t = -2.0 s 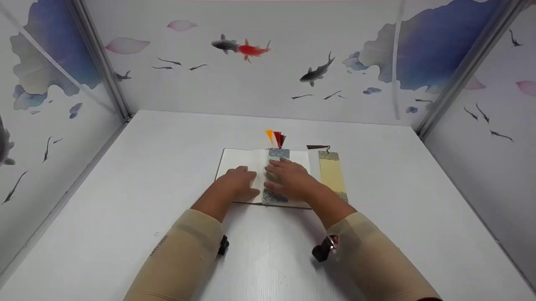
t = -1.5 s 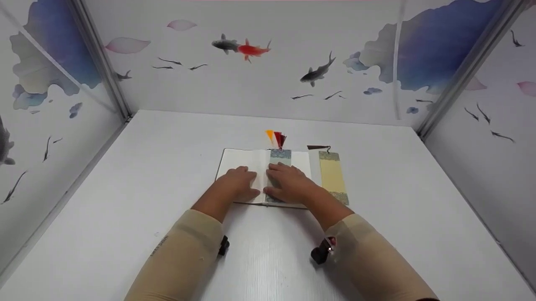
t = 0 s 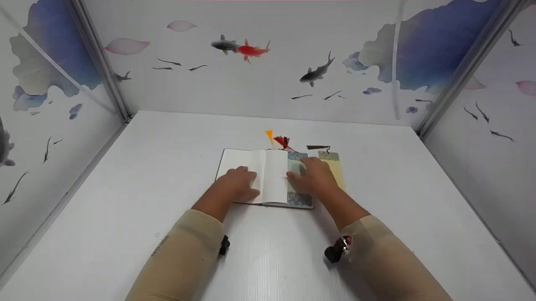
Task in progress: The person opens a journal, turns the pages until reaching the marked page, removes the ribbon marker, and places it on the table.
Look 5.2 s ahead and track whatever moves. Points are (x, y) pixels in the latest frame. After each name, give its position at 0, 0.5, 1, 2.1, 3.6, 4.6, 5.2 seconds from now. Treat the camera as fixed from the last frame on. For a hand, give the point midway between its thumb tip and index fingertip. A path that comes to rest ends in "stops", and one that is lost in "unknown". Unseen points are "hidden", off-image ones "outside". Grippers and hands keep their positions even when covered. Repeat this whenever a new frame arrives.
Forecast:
pale green bookmark with red tassel: (299, 178) (301, 178) (301, 178) (336, 164) (358, 176) (355, 179) (354, 178)
right hand: (297, 168) (309, 170) (314, 168) (349, 156) (370, 166) (360, 163) (336, 160)

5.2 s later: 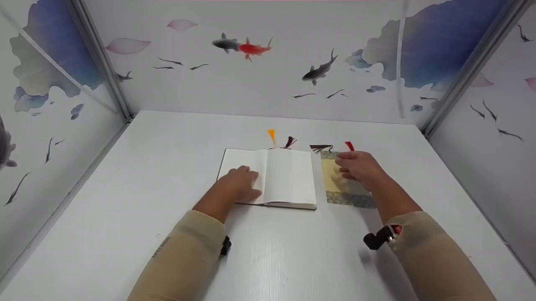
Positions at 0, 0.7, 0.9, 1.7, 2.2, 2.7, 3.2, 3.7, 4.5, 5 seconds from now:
right hand: (339, 159) (313, 169) (310, 173) (294, 192) (295, 199) (302, 200) (304, 199) (307, 194) (293, 169) (293, 167)

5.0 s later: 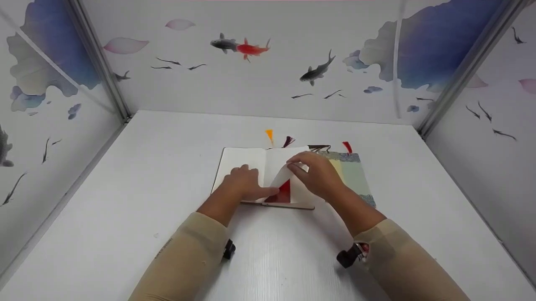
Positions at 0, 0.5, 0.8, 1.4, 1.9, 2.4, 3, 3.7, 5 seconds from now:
red bookmark with dark tassel: (283, 191) (283, 191) (283, 191) (283, 191) (283, 191) (283, 191) (283, 191) (271, 174) (293, 179)
left hand: (270, 184) (271, 168) (270, 165) (274, 172) (272, 176) (264, 182) stops
right hand: (291, 167) (296, 165) (300, 169) (298, 185) (298, 187) unknown

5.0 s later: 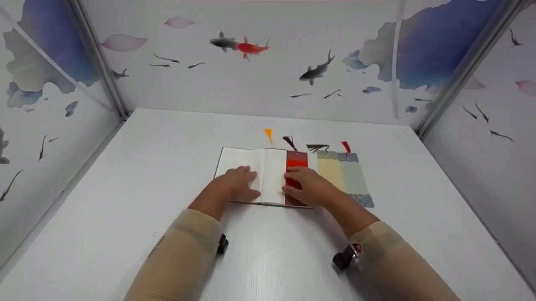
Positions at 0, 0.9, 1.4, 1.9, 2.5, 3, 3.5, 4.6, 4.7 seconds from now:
red bookmark with dark tassel: (296, 177) (300, 177) (303, 175) (310, 169) (345, 157) (373, 164) (379, 173) (374, 180) (374, 180)
right hand: (288, 184) (307, 173) (317, 168) (324, 162) (358, 150) (387, 157) (392, 165) (387, 167) (383, 165)

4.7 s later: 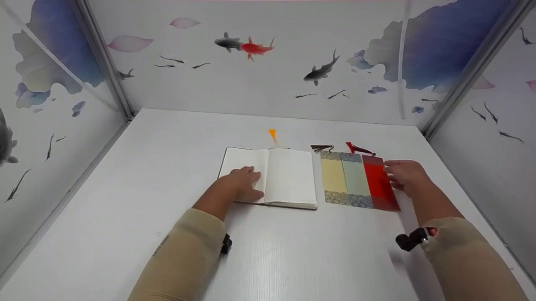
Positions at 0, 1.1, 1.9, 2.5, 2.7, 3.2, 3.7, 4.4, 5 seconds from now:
right hand: (389, 166) (326, 173) (302, 190) (299, 194) (300, 195) (303, 196) (306, 193) (298, 175) (309, 168)

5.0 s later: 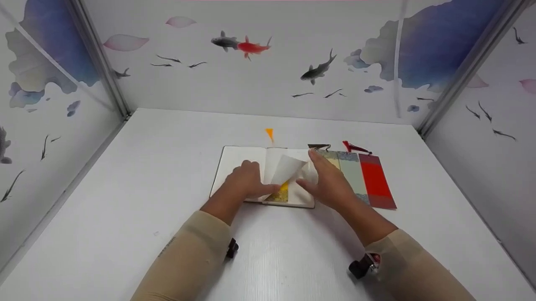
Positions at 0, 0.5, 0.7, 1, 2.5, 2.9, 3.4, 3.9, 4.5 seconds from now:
bright yellow bookmark with orange tassel: (281, 191) (281, 191) (281, 191) (281, 191) (281, 191) (275, 183) (284, 183) (291, 184) (296, 184)
left hand: (272, 179) (274, 164) (277, 171) (277, 173) (262, 184) stops
right hand: (306, 167) (298, 185) (296, 188) (296, 189) (292, 186) (270, 181) unknown

